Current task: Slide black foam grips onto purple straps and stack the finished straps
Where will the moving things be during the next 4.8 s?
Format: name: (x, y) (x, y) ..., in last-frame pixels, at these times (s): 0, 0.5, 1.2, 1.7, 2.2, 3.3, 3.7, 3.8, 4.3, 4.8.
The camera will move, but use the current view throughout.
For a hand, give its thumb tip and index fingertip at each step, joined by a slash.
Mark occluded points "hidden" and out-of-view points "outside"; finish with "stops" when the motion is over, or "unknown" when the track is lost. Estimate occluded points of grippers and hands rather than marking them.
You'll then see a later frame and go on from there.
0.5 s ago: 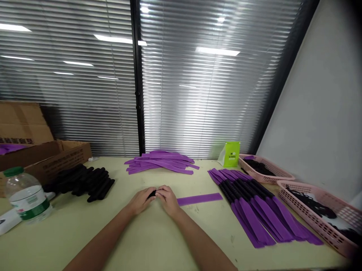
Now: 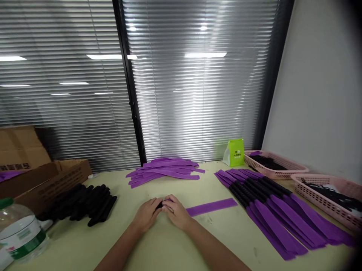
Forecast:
left hand: (162, 208)/(163, 203) (160, 206)/(161, 200) (161, 210)/(162, 203) (157, 206)/(157, 200) (157, 208)/(159, 202) (159, 211)/(159, 205) (159, 212)/(161, 206) (160, 212)/(161, 206) (158, 208)/(157, 205) (160, 212)/(158, 209)

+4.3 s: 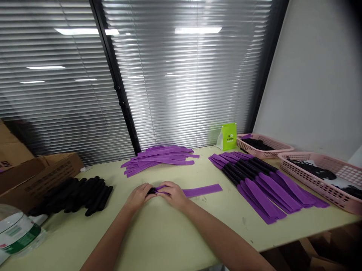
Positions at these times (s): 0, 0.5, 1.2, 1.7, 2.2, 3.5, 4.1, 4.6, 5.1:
purple strap: (188, 193) (188, 194) (188, 191) (188, 193) (188, 195) (187, 192) (179, 190) (176, 193) (176, 194)

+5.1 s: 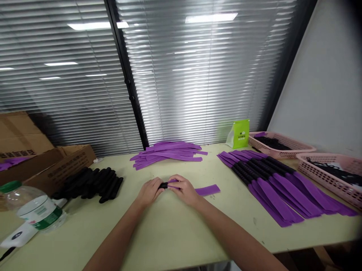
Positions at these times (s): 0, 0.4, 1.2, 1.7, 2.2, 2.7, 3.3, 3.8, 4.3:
purple strap: (184, 189) (185, 187) (185, 186) (184, 184) (186, 182) (191, 177) (193, 178) (187, 173) (177, 176)
black foam grip: (161, 186) (162, 185) (163, 182) (165, 182) (168, 180) (171, 177) (177, 182) (190, 174) (182, 176)
left hand: (165, 188)/(164, 187) (166, 188)/(164, 185) (163, 186)/(163, 183) (165, 186)/(164, 182) (166, 185)/(164, 179) (160, 181)/(162, 179) (166, 184)/(167, 186) (156, 178)/(157, 180) (159, 179)/(156, 173)
right hand: (169, 187)/(166, 187) (169, 188)/(166, 186) (173, 183)/(170, 183) (172, 183)/(172, 184) (174, 182)/(173, 177) (180, 178)/(179, 172) (170, 186)/(168, 181) (184, 176)/(181, 173) (175, 178)/(174, 173)

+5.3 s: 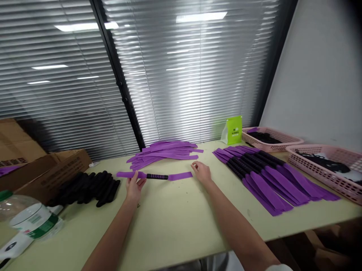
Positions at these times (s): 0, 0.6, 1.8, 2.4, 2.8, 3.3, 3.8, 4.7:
purple strap: (158, 177) (165, 178) (161, 181) (165, 179) (167, 176) (167, 176) (169, 176) (172, 180)
black foam grip: (157, 177) (167, 178) (163, 181) (167, 179) (170, 176) (170, 176) (171, 176) (173, 180)
left hand: (138, 172)/(136, 172) (146, 172)/(146, 168) (149, 174)/(149, 179) (150, 172)/(151, 174) (148, 172)/(150, 169) (148, 172)/(150, 170) (138, 170)/(141, 168) (157, 182)/(157, 175)
right hand: (192, 165)/(192, 166) (172, 182)/(172, 177) (168, 185)/(170, 181) (172, 184)/(173, 179) (175, 179)/(175, 175) (176, 180)/(175, 175) (177, 179)/(177, 174) (210, 149)/(208, 148)

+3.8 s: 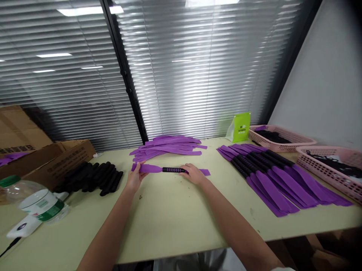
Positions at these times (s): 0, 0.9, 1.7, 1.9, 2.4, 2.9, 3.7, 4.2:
purple strap: (171, 170) (175, 175) (175, 176) (175, 177) (175, 176) (175, 176) (173, 179) (194, 165)
black foam grip: (174, 170) (175, 175) (176, 176) (175, 177) (175, 176) (175, 176) (174, 179) (192, 164)
left hand: (140, 162)/(144, 161) (159, 175)/(159, 168) (170, 179)/(170, 174) (169, 180)/(169, 174) (152, 169)/(152, 166) (128, 168)/(127, 166) (163, 183)/(162, 178) (161, 179)/(161, 168)
right hand: (180, 173)/(179, 169) (216, 146)/(213, 144) (187, 180)/(184, 168) (187, 180)/(185, 168) (202, 162)/(199, 157) (212, 156)/(210, 156) (185, 180)/(184, 175) (204, 169)/(202, 164)

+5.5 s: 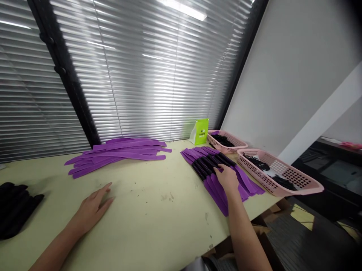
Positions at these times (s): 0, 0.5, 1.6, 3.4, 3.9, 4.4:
purple strap: (214, 163) (215, 165) (215, 163) (210, 162) (211, 155) (230, 140)
black foam grip: (214, 163) (215, 165) (215, 163) (210, 162) (211, 155) (229, 139)
right hand: (216, 168)/(218, 165) (217, 171)/(218, 169) (212, 170)/(214, 166) (208, 164)/(206, 162) (211, 157)/(212, 157) (232, 136)/(229, 138)

